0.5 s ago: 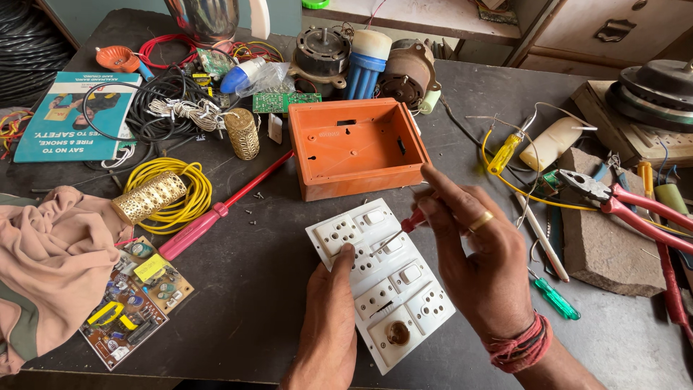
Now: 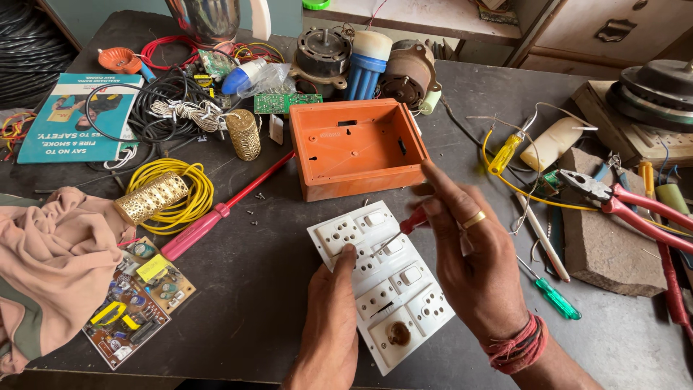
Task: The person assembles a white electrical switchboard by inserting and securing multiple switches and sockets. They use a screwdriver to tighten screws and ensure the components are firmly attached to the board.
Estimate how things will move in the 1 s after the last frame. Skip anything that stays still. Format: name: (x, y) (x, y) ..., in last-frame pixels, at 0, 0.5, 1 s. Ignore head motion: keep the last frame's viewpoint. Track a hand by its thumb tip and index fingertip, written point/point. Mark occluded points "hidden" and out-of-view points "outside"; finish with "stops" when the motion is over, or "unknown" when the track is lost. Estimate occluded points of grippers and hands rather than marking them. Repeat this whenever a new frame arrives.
white electrical switchboard: (382, 284) (381, 283) (367, 249)
left hand: (347, 246)/(351, 257) (344, 243)/(346, 260) (302, 209)/(373, 216)
right hand: (425, 209)/(424, 168) (429, 214)/(435, 167) (374, 312)/(367, 229)

